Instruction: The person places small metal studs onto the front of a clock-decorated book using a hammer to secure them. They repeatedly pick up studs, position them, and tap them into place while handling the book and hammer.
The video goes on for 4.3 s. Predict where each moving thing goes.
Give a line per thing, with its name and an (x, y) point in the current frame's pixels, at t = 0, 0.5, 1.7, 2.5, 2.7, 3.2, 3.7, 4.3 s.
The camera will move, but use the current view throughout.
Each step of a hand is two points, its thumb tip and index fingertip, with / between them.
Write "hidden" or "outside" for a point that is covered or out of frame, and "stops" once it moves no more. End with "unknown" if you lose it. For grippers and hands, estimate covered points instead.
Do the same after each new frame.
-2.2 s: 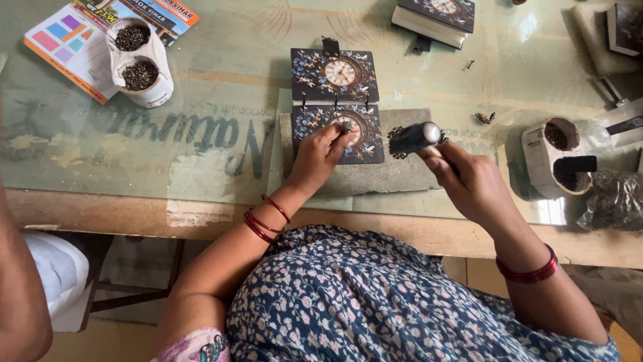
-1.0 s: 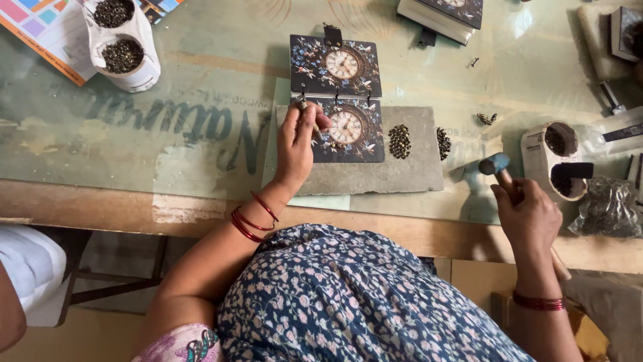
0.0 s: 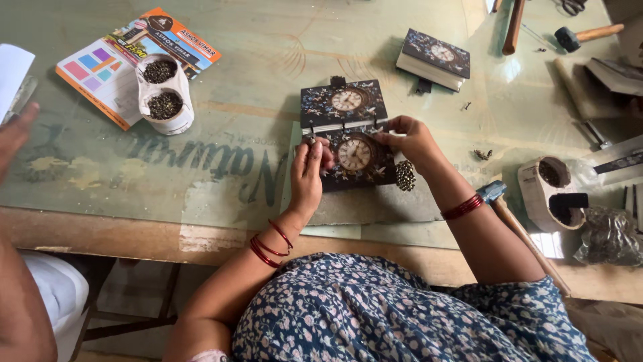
clock-decorated book: (347, 134) (354, 146) (321, 240) (336, 247) (333, 247) (226, 292) outside hidden
small metal punch: (313, 145) (313, 165) (274, 194) (300, 203) (300, 201) (163, 271) hidden hidden
left hand: (317, 144)/(328, 143) (345, 168)/(329, 145) (301, 213)/(305, 183) (331, 215)/(333, 209) (327, 214)/(329, 206) (186, 262)/(199, 255) outside outside
right hand: (377, 136)/(382, 132) (379, 148)/(390, 140) (378, 208)/(372, 187) (372, 242)/(360, 217) (362, 237)/(353, 208) (335, 229)/(322, 204) (317, 242)/(307, 229) (353, 250)/(345, 234)

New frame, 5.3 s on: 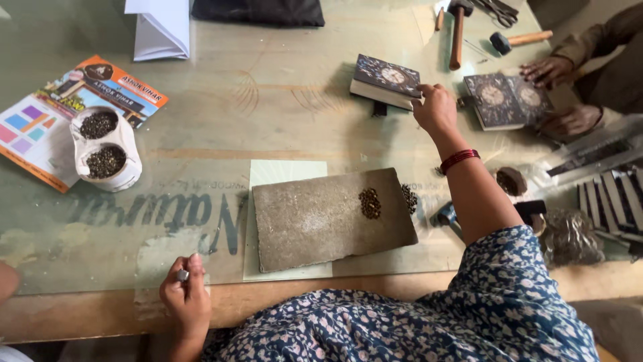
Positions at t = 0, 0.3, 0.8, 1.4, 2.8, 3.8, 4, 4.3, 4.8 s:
clock-decorated book: (387, 83) (387, 89) (386, 97) (326, 70) (309, 161) (306, 160) (305, 160) (299, 166) (270, 176)
small metal punch: (183, 276) (187, 271) (189, 273) (189, 268) (294, 177) (284, 160) (286, 157) (286, 157) hidden
left hand: (194, 256)/(199, 272) (201, 253)/(199, 272) (202, 254)/(192, 278) (201, 251)/(196, 273) (300, 183)/(295, 175) (302, 165)/(288, 160) (302, 163)/(288, 159) (304, 161)/(290, 159) (304, 156)/(297, 153)
right hand: (415, 101)/(418, 89) (416, 108)/(420, 96) (420, 101)/(419, 92) (385, 39)/(381, 35) (417, 194)/(419, 192) (423, 200)/(418, 196) (423, 201)/(417, 198) (412, 200)/(413, 198) (311, 168)/(308, 163)

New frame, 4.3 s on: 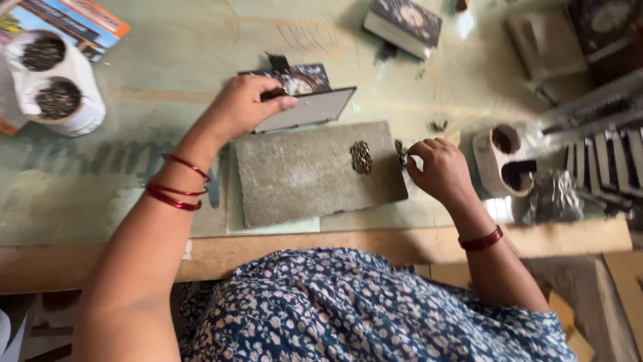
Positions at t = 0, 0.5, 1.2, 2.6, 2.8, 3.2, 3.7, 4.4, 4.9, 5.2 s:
clock-decorated book: (296, 98) (282, 97) (283, 95) (284, 101) (283, 103) (275, 111) (289, 118) (295, 123) stops
small metal punch: (273, 95) hidden hidden hidden hidden hidden (295, 195) (302, 206) (307, 213) (311, 218)
small brass clasp piece: hidden hidden hidden hidden hidden hidden hidden (452, 137) (352, 146) (336, 154)
left hand: (294, 102)/(277, 98) (294, 96)/(285, 93) (295, 111)/(294, 94) (289, 111)/(290, 97) (289, 113)/(289, 100) (291, 132)/(288, 119) (292, 202)/(292, 170) (295, 195)/(301, 165) (299, 202)/(303, 169) (306, 221)/(302, 182)
right hand: (408, 155)/(409, 153) (302, 111)/(300, 104) (316, 112)/(326, 88) (308, 111)/(311, 103) (308, 113)/(311, 108) (307, 130)/(314, 108) (306, 190)/(300, 163) (454, 136)/(453, 132) (361, 153)/(358, 144) (337, 192)/(325, 176)

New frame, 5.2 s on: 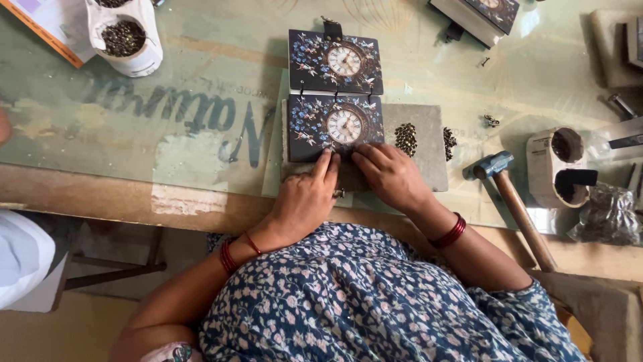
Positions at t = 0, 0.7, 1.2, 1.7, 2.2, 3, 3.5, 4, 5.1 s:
blue-headed hammer with wooden handle: (514, 204) (514, 204) (514, 204) (514, 204) (510, 185) (386, 139) (382, 149) (522, 208) (508, 204)
small metal punch: (338, 193) (336, 191) (338, 193) (337, 192) (340, 192) (342, 187) (343, 186) (336, 183) (336, 180)
small brass clasp piece: (368, 130) (334, 146) stops
left hand: (333, 195)/(332, 157) (335, 193)/(335, 158) (335, 193)/(335, 160) (336, 194)/(335, 159) (339, 186)/(336, 162) (340, 182)/(338, 157) (340, 188)/(340, 157) (337, 174)/(339, 152) (337, 175)/(335, 150)
right hand: (365, 169)/(355, 152) (349, 150)/(346, 142) (342, 147)/(339, 140) (345, 151)/(340, 129) (504, 190)/(519, 181) (388, 141)/(388, 126) (377, 145)/(376, 133) (503, 190)/(519, 183) (412, 153)/(415, 148)

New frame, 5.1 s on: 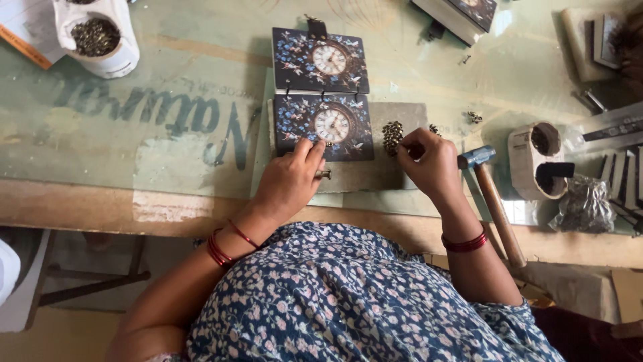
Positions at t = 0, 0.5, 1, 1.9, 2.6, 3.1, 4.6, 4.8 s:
small metal punch: (323, 175) (326, 174) (326, 175) (322, 172) (316, 168) (305, 167) (318, 113) (319, 113)
left hand: (324, 170)/(323, 144) (322, 179)/(323, 149) (323, 179)/(323, 146) (324, 169)/(322, 144) (316, 161)/(318, 141) (312, 157)/(311, 143) (327, 120)/(330, 116) (329, 120)/(330, 117)
right hand: (399, 148)/(402, 143) (340, 147)/(339, 139) (337, 143)/(340, 133) (411, 158)/(411, 152) (363, 147)/(363, 141) (329, 148)/(327, 143) (499, 184)/(502, 184) (482, 191)/(498, 184)

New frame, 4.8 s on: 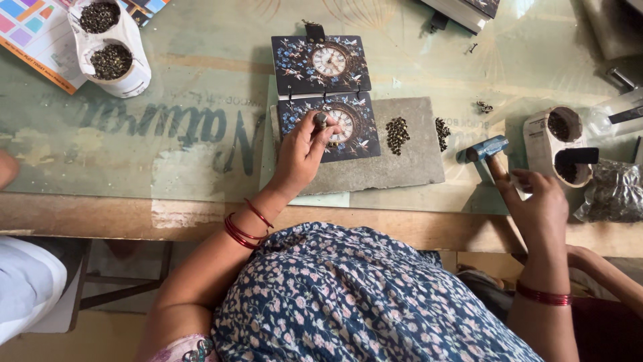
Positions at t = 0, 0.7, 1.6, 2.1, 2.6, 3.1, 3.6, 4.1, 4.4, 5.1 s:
blue-headed hammer with wooden handle: (505, 186) (434, 135) (432, 151) (580, 93) (449, 132) (494, 172) (481, 160) stops
clock-decorated book: (325, 97) (325, 97) (325, 97) (325, 97) (325, 97) (325, 97) (318, 91) (309, 88) (316, 98) (310, 115)
small metal punch: (320, 122) (334, 125) (331, 119) (345, 123) (342, 126) (299, 108) (292, 104) (292, 104) (258, 91) hidden
small brass clasp piece: (328, 148) (328, 148) (328, 148) (328, 148) (328, 148) (328, 148) hidden hidden hidden (351, 98)
left hand: (331, 128)/(332, 124) (337, 132)/(343, 126) (339, 124)/(346, 121) (347, 131)/(353, 127) (340, 132)/(346, 128) (307, 111)/(316, 108) (305, 108)/(310, 112) (307, 105)/(308, 112) (292, 109)/(268, 73) (297, 142)/(298, 129)
right hand: (499, 185)/(517, 176) (439, 150)/(447, 140) (424, 163)/(436, 146) (507, 129)/(510, 119) (439, 154)/(455, 140) (488, 183)/(504, 159) (360, 102)/(370, 80) (343, 87)/(354, 79) (353, 81)/(366, 67) (362, 130)/(376, 77)

